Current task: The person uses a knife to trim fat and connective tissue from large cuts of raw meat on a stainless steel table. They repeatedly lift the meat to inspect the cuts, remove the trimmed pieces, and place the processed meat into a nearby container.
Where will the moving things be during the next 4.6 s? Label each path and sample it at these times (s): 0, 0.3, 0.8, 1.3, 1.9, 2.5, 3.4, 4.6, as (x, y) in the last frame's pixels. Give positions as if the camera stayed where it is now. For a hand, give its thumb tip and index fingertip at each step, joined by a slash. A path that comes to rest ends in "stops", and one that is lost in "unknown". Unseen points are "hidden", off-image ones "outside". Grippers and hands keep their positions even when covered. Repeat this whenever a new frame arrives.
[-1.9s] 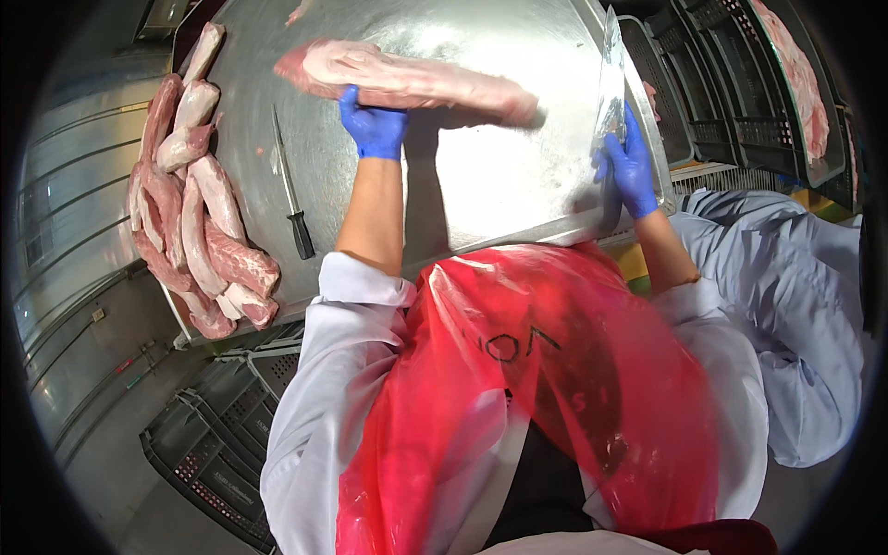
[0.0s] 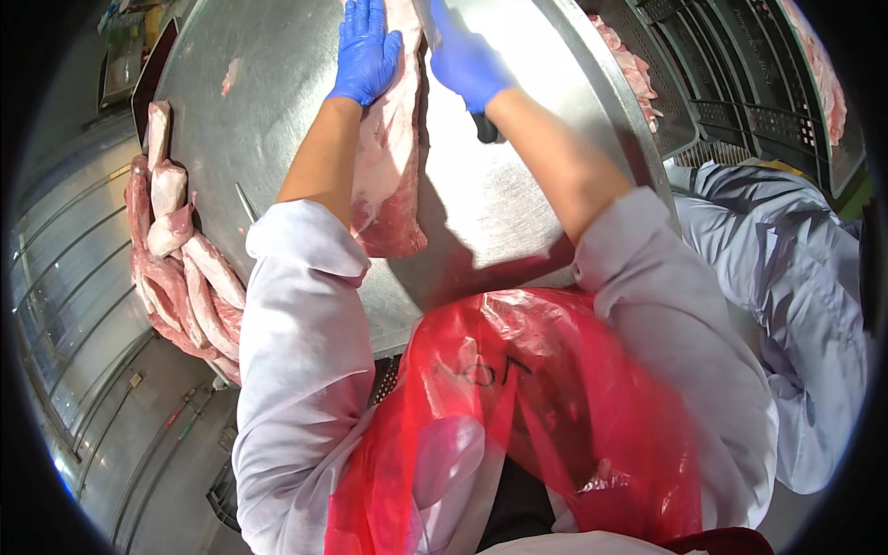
large black-handled knife: (451, 49) (454, 64) (448, 147) (446, 89) (414, 91) (429, 147) (593, 226) (358, 187)
large pork loin: (391, 118) (391, 118) (391, 118) (372, 129) (366, 126) (373, 138) (361, 126) (346, 223)
long strip of fatty meat: hidden hidden hidden hidden hidden hidden (380, 89) (308, 184)
left hand: (395, 33)/outside (393, 38)/(374, 3) (393, 31)/outside (359, 35)/(338, 9) (381, 156)/(344, 115) (381, 141)/(353, 101) (339, 145)/(337, 125) (315, 181)/(310, 176)
right hand: (429, 39)/outside (439, 49)/(425, 2) (448, 148)/(451, 99) (460, 114)/(454, 62) (402, 98)/(409, 47) (420, 146)/(418, 89) (590, 255)/(605, 192) (376, 186)/(333, 173)

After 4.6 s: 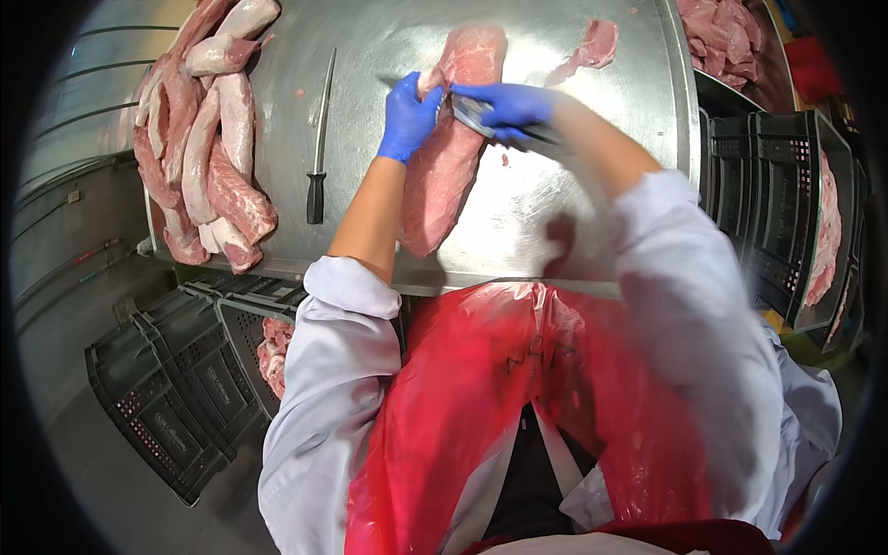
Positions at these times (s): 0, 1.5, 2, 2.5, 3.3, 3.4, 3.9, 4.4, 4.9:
large black-handled knife: (475, 117) (455, 259) (548, 59) (701, 151) (608, 165) (607, 166) (641, 185) (684, 200) (664, 185)
large pork loin: (450, 142) (450, 142) (450, 142) (450, 142) (450, 142) (433, 123) (485, 138) (524, 161) (530, 152)
small pink meat trimming: (592, 49) (592, 49) (592, 49) (574, 102) hidden hidden hidden hidden hidden
long strip of fatty meat: (431, 83) (202, 345) (255, 389) hidden hidden hidden hidden hidden hidden
left hand: (443, 86)/(435, 79) (135, 434)/(113, 411) (230, 395)/(218, 397) (590, 145)/(580, 112) (364, 251)/(328, 225) (421, 185)/(379, 151) (479, 162)/(474, 156) (620, 171)/(618, 158) (631, 144)/(618, 141)
right hand: (494, 126)/(458, 92) (481, 262)/(453, 225) (549, 82)/(556, 47) (682, 175)/(702, 147) (602, 192)/(615, 160) (603, 192)/(615, 160) (631, 209)/(643, 184) (665, 212)/(680, 194) (658, 189)/(689, 163)

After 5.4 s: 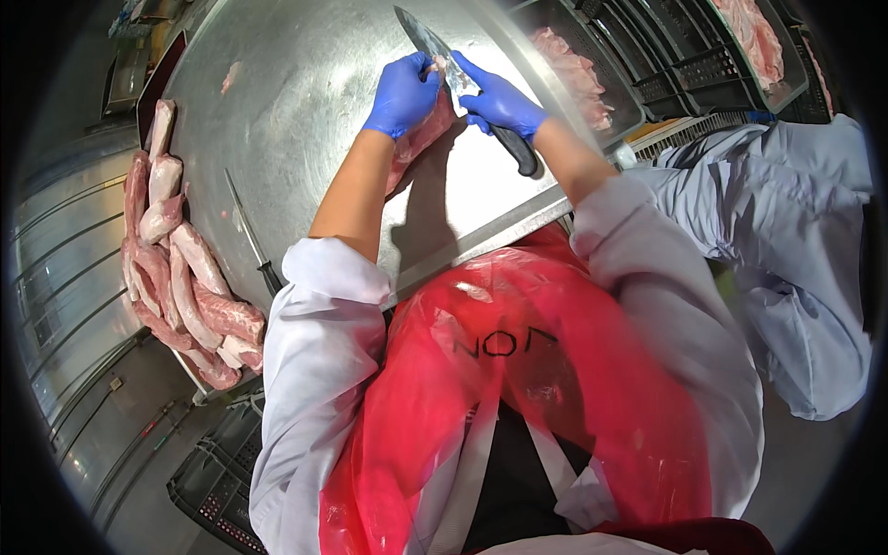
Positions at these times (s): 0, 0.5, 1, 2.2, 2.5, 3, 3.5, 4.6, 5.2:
large black-handled knife: (461, 86) (474, 166) (429, 137) (432, 138) (467, 118) (437, 96) (380, 153) (369, 210) (324, 210)
strip of fat and connective tissue: (436, 67) (411, 74) (394, 70) (269, 262) hidden hidden hidden hidden hidden
thin pale strip of fat: hidden hidden hidden hidden hidden hidden (348, 165) (311, 208) (240, 249)
left hand: (437, 69)/(431, 73) (414, 59)/(413, 69) (387, 51)/(391, 53) (263, 269)/(267, 267) (270, 407)/(249, 417) (304, 331)/(266, 324) (347, 177)/(339, 159) (287, 171)/(285, 162) (189, 214)/(192, 202)
right hand: (477, 117)/(467, 70) (472, 169)/(458, 119) (443, 158)/(424, 108) (441, 164)/(433, 117) (478, 152)/(468, 105) (441, 114)/(432, 67) (393, 168)/(375, 126) (388, 224)/(361, 190) (350, 232)/(324, 196)

